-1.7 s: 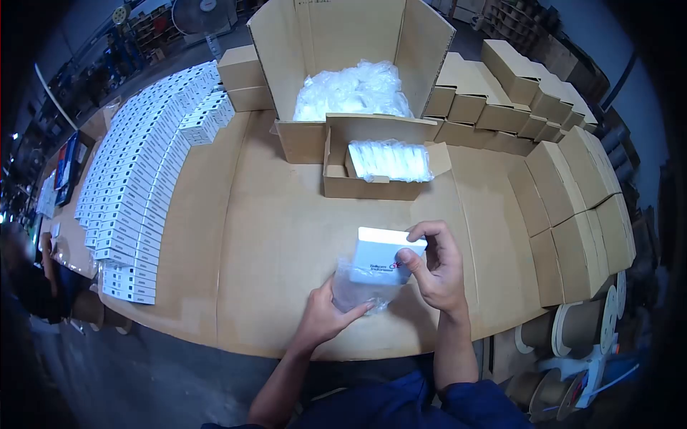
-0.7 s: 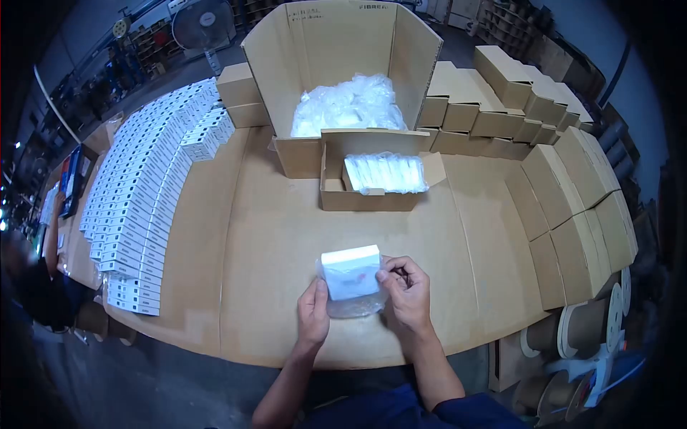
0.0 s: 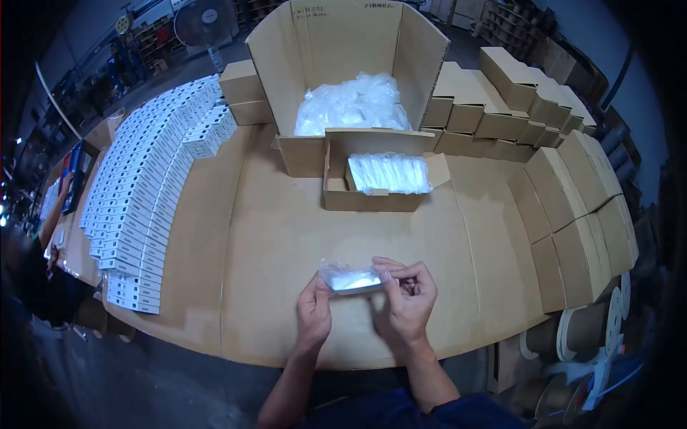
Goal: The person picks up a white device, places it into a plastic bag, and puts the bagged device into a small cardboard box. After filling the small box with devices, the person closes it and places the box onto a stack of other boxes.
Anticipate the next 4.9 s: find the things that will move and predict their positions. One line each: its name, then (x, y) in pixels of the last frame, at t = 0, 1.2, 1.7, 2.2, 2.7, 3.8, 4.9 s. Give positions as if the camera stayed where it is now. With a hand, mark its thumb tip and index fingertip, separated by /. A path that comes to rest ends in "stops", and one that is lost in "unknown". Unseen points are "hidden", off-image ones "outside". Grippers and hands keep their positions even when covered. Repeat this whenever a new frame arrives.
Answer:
white boxed device: (354, 282) (361, 287) (341, 260) (351, 158) (346, 167) (345, 173) (345, 173)
clear plastic bag: (353, 279) (361, 285) (339, 261) (351, 156) (346, 166) (345, 173) (345, 173)
left hand: (318, 278)/(336, 268) (342, 289)/(347, 269) (329, 274)/(329, 246) (321, 223)/(326, 184) (322, 225)/(322, 185) (197, 171)/(192, 152) (197, 173)/(196, 154)
right hand: (382, 273)/(392, 273) (370, 299)/(367, 278) (364, 269)/(360, 256) (358, 174)/(366, 160) (347, 181)/(353, 176) (238, 177)/(228, 160) (212, 153)/(218, 133)

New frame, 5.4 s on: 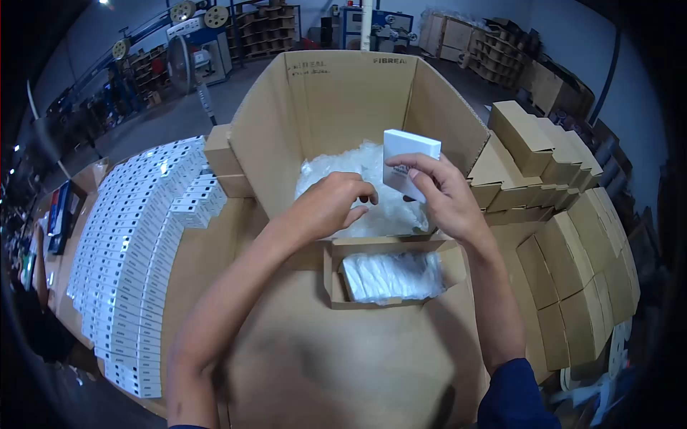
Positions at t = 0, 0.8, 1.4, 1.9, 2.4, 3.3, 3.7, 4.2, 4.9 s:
white boxed device: (410, 161) (383, 145) (409, 163) (408, 367) (412, 391) (414, 390) (426, 377) (446, 371) (408, 415)
clear plastic bag: hidden (359, 172) (382, 209) (370, 386) (366, 403) (363, 390) (367, 383) (374, 389) (375, 405)
left hand: (360, 212)/(371, 199) (349, 147)/(351, 144) (348, 216)/(370, 178) (359, 384)/(349, 380) (343, 422)/(337, 418) (325, 372)/(307, 348) (353, 387)/(346, 373) (376, 401)/(363, 385) (375, 412)/(369, 393)
right hand: (412, 171)/(393, 163) (365, 168)/(372, 161) (399, 167)/(399, 189) (381, 404)/(388, 369) (398, 402)/(395, 396) (400, 397)/(397, 394) (406, 387)/(405, 381) (445, 375)/(452, 353) (411, 402)/(427, 388)

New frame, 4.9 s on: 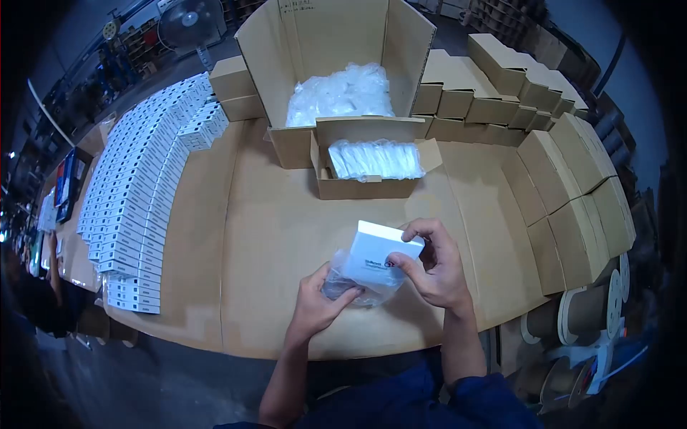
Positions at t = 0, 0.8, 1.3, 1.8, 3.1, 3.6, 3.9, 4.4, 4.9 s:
white boxed device: (383, 255) (353, 258) (359, 271) (361, 268) (353, 270) (352, 266) (332, 238) (327, 141) (324, 158)
clear plastic bag: (359, 281) (353, 280) (357, 276) (360, 266) (351, 264) (350, 267) (330, 240) (327, 140) (324, 157)
left hand: (359, 290)/(353, 267) (318, 265)/(336, 259) (320, 271)/(332, 261) (327, 267)/(326, 265) (321, 255)/(332, 246) (339, 276)/(342, 260) (316, 246)/(316, 214) (290, 176)/(304, 149) (276, 186)/(286, 165)
right hand: (390, 257)/(404, 239) (385, 261)/(379, 257) (390, 263)/(385, 260) (396, 253)/(387, 254) (364, 280)/(359, 261) (366, 272)/(362, 253) (355, 242)/(354, 230) (331, 148)/(337, 134) (318, 172)/(324, 163)

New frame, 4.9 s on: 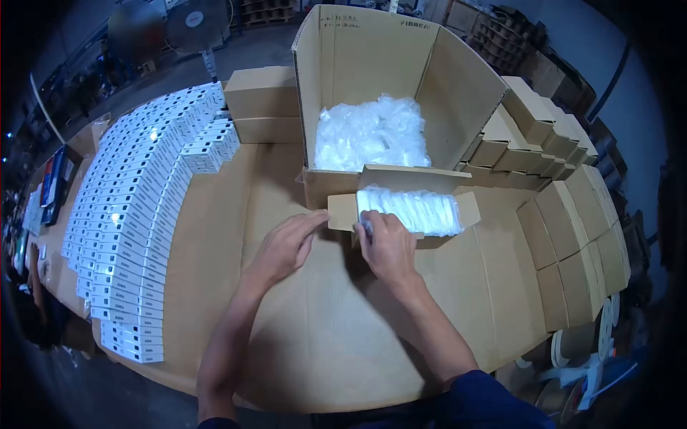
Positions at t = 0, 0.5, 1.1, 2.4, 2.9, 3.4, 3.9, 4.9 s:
white boxed device: hidden hidden (190, 161) (412, 110) (449, 101) (439, 106) (435, 107) (501, 241)
clear plastic bag: hidden hidden hidden hidden (375, 148) (392, 106) (388, 98) (471, 244)
left hand: (310, 238)/(326, 216) (311, 237)/(327, 217) (201, 186)/(193, 159) (358, 159)/(366, 147) (355, 165)/(364, 150) (396, 98)/(390, 93) (360, 74)/(352, 80) (478, 258)/(450, 204)
right hand: (361, 226)/(368, 217) (367, 265)/(367, 227) (240, 198)/(224, 171) (418, 127)/(400, 114) (444, 120)/(436, 106) (417, 121)/(424, 112) (424, 111)/(422, 117) (487, 267)/(482, 257)

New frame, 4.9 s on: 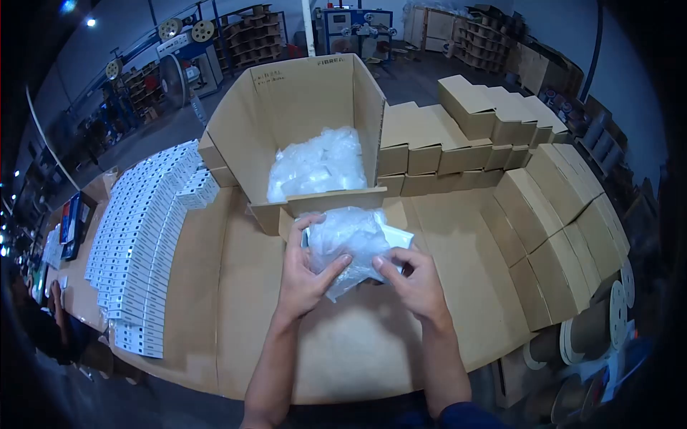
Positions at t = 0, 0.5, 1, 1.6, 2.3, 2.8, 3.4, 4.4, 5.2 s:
white boxed device: (394, 242) (425, 284) (419, 295) (413, 317) (376, 313) (390, 306) (398, 300) (361, 318) (336, 318)
clear plastic bag: (348, 247) (379, 295) (380, 318) (374, 305) (347, 337) (347, 327) (353, 330) (355, 339) (337, 334)
left hand: (348, 258)/(321, 216) (340, 251)/(354, 240) (381, 311)/(375, 304) (356, 327)/(345, 293) (343, 345)/(335, 328) (330, 330)/(302, 291) (358, 342)/(349, 324) (357, 348)/(351, 322) (307, 324)/(314, 308)
right hand: (370, 267)/(375, 259) (412, 312)/(417, 304) (413, 325)/(415, 317) (392, 337)/(395, 332) (363, 341)/(369, 326) (366, 333)/(378, 325) (405, 322)/(396, 320) (381, 338)/(362, 307) (367, 331)/(369, 325)

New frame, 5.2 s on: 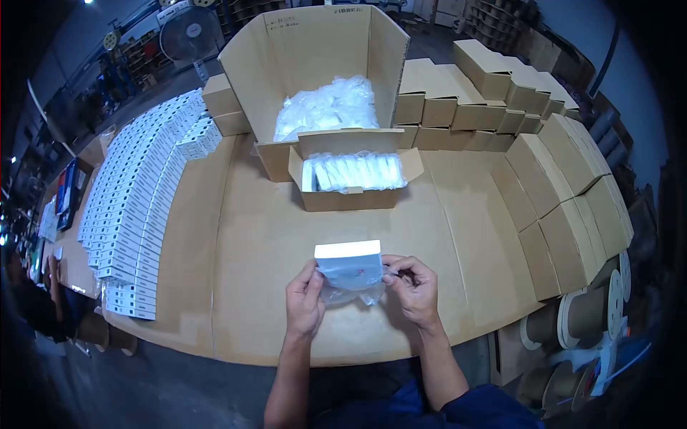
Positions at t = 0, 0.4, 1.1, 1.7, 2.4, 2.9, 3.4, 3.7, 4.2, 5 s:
white boxed device: (349, 264) (335, 276) (336, 282) (342, 280) (350, 282) (352, 274) (341, 278) (323, 247) (309, 162) (314, 174)
clear plastic bag: (350, 282) (347, 290) (342, 290) (343, 280) (351, 280) (351, 269) (341, 279) (324, 249) (309, 161) (313, 172)
left hand: (317, 271)/(324, 253) (321, 279)/(312, 255) (316, 283)/(313, 260) (308, 276)/(308, 275) (337, 281)/(338, 267) (320, 262)/(332, 267) (333, 288)/(334, 270) (310, 256)/(305, 226) (283, 202)/(282, 178) (287, 201)/(266, 163)
right hand: (383, 278)/(386, 271) (376, 280)/(366, 273) (369, 279)/(365, 269) (375, 274)/(373, 271) (380, 264)/(383, 260) (363, 297)/(356, 281) (359, 283)/(354, 266) (350, 260)/(342, 245) (319, 180)/(322, 157) (302, 203)/(314, 171)

